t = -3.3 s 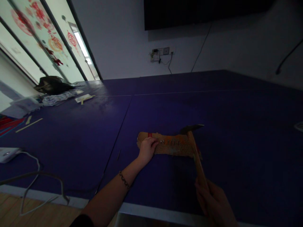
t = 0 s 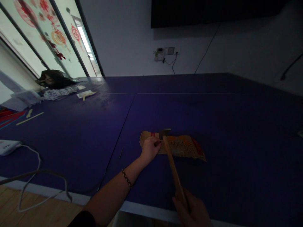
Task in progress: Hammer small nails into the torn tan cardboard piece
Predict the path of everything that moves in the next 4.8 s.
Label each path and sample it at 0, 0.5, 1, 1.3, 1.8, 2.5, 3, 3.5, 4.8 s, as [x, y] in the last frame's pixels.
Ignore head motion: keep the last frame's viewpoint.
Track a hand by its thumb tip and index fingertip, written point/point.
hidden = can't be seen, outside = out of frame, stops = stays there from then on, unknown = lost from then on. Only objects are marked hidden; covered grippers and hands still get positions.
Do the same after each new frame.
wooden-handled hammer: [173, 167] [188, 166] [203, 164] [213, 163] [218, 169] [214, 164] [214, 164] [214, 165] [206, 164]
small metal nail: [121, 153] [121, 153] [121, 153] [121, 153] [121, 153] [121, 152] [121, 151] [136, 148] [157, 140]
left hand: [160, 144]/[161, 146] [160, 145]/[160, 147] [161, 145]/[162, 143] [160, 144]/[162, 142] [163, 147]/[159, 136] [117, 154]/[116, 153] [118, 155]/[118, 158] [133, 151]/[135, 148] [156, 139]/[157, 140]

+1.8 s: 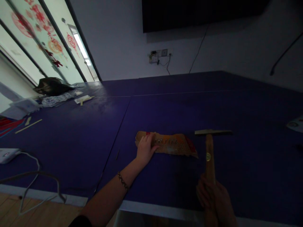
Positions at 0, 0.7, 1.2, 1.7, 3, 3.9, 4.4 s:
wooden-handled hammer: [210, 164] [206, 160] [206, 160] [206, 160] [198, 160] [196, 159] [195, 159]
small metal nail: [117, 156] [118, 154] [118, 153] [131, 148] [153, 140] stops
left hand: [158, 146]/[154, 135] [115, 156]/[114, 155] [115, 157]/[115, 160] [128, 151]/[131, 149] [152, 139]/[153, 139] [153, 141]/[154, 141] [154, 141]/[155, 141]
right hand: [201, 177]/[203, 186] [198, 176]/[199, 188] [198, 175]/[199, 189] [198, 175]/[199, 186] [192, 176]/[192, 185] [190, 178]/[192, 188] [190, 178]/[192, 189]

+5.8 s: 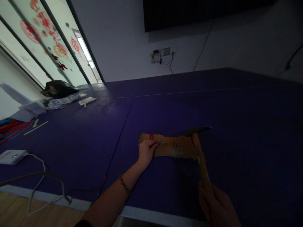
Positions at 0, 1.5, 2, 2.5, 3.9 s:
wooden-handled hammer: [202, 163] hidden [175, 167] [171, 168] [193, 162]

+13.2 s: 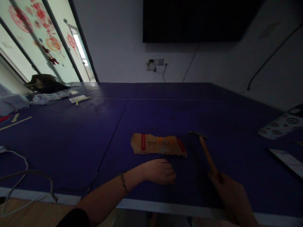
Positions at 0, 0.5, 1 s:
left hand: [174, 184]/[172, 179] [170, 172]/[163, 171] [168, 170]/[161, 170]

